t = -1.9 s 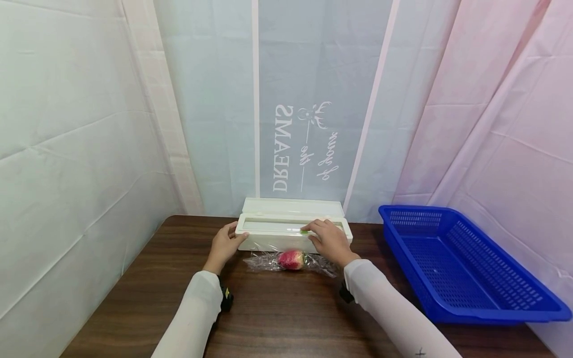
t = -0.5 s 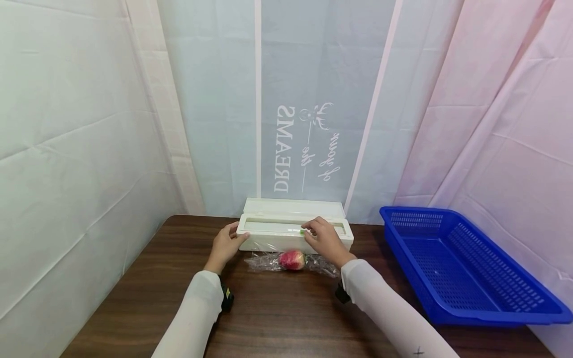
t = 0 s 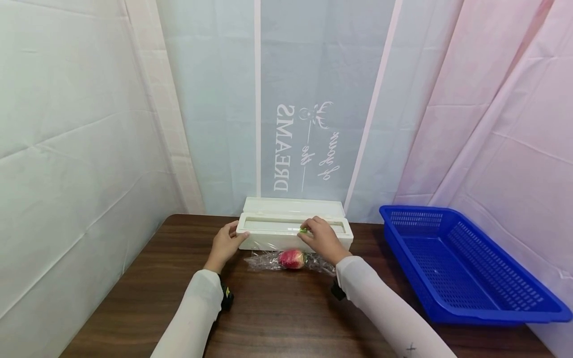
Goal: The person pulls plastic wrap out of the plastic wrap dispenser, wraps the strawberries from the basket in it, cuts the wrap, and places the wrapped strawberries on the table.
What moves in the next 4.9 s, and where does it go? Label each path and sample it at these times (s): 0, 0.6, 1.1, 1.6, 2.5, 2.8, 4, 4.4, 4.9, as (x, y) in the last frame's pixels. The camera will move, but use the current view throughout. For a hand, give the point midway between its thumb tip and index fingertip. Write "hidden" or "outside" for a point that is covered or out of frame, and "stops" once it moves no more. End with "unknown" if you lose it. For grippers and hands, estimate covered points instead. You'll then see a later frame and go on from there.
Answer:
green slide cutter: (304, 231) (303, 231) (302, 231) (301, 231) (297, 231) (296, 231) (290, 231) stops
right hand: (304, 235) (303, 235) (302, 235) (302, 235) (300, 235) (300, 235) (299, 234) (296, 233) (290, 233)

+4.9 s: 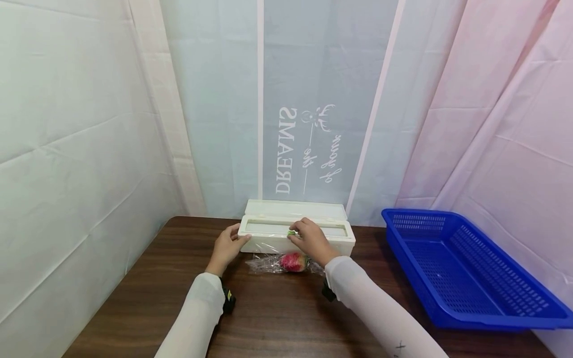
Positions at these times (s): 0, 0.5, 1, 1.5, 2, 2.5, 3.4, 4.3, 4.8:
green slide cutter: (292, 233) (291, 233) (289, 233) (286, 232) (282, 232) (280, 232) stops
right hand: (292, 236) (292, 237) (290, 237) (289, 237) (287, 236) (285, 237) (285, 233) (278, 236) (276, 237)

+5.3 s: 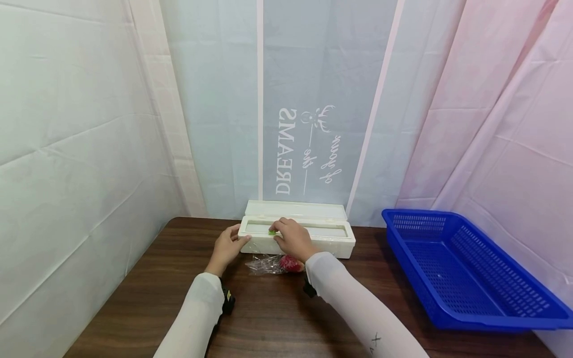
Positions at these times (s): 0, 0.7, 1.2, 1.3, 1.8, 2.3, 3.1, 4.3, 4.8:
green slide cutter: (272, 233) (269, 233) (268, 233) (268, 233) (268, 233) (267, 233) (264, 233) (257, 232) (257, 232)
right hand: (275, 237) (273, 236) (273, 235) (273, 234) (270, 233) (268, 237) (266, 236) (263, 236) (261, 237)

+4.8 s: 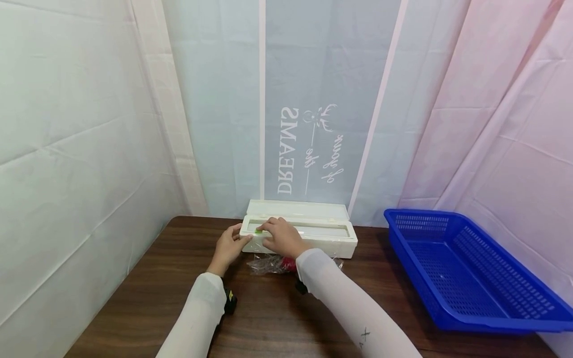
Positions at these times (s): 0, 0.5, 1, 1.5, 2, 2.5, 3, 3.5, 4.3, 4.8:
green slide cutter: (259, 232) (259, 232) (259, 232) (254, 232) (253, 232) (250, 232) (247, 231) stops
right hand: (263, 237) (260, 235) (259, 235) (257, 235) (256, 235) (255, 235) (254, 235) (253, 235) (271, 217) (289, 221)

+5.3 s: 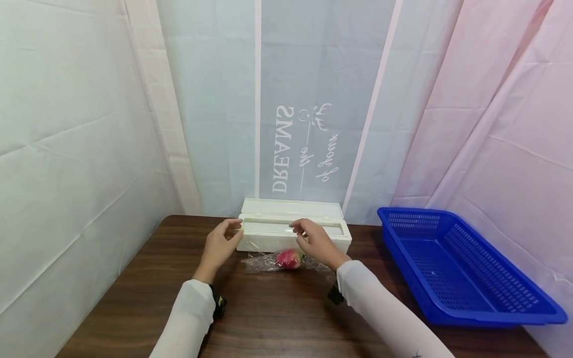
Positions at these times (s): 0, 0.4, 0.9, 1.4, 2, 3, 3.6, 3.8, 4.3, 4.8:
red and cream strawberry: (289, 259) (289, 259) (289, 259) (289, 265) (292, 275) stops
clear plastic wrap sheet: (270, 262) (270, 262) (279, 259) (280, 262) (284, 270) (283, 277) (283, 275) (283, 275) (287, 275) (287, 273)
left hand: (246, 229) (273, 251) (288, 260) (289, 269) (289, 278) (288, 281) (286, 276) (286, 275) (293, 280) (294, 277)
right hand: (298, 232) (299, 252) (298, 261) (298, 268) (297, 274) (298, 277) (296, 276) (297, 276) (297, 275) (300, 272)

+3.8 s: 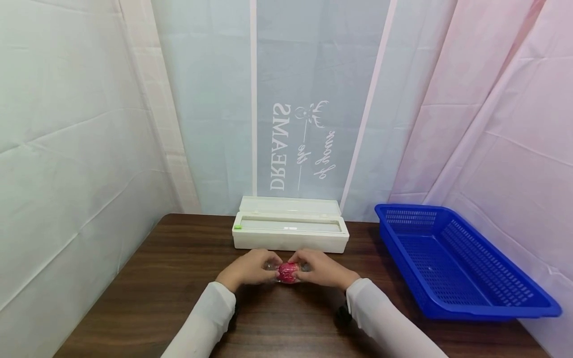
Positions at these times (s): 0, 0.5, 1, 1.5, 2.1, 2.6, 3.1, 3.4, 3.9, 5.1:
red and cream strawberry: (289, 272) (290, 273) (290, 271) (290, 270) (293, 271) (294, 263) (294, 254) (297, 244) (292, 233) (300, 233)
clear plastic wrap sheet: (281, 272) (285, 272) (285, 270) (284, 270) (287, 271) (289, 263) (289, 253) (292, 243) (287, 233) (294, 233)
left hand: (284, 272) (291, 277) (292, 274) (289, 274) (294, 277) (298, 267) (301, 257) (302, 247) (298, 235) (304, 235)
right hand: (295, 273) (295, 272) (298, 269) (295, 267) (296, 275) (299, 269) (306, 256) (311, 245) (315, 231) (297, 249)

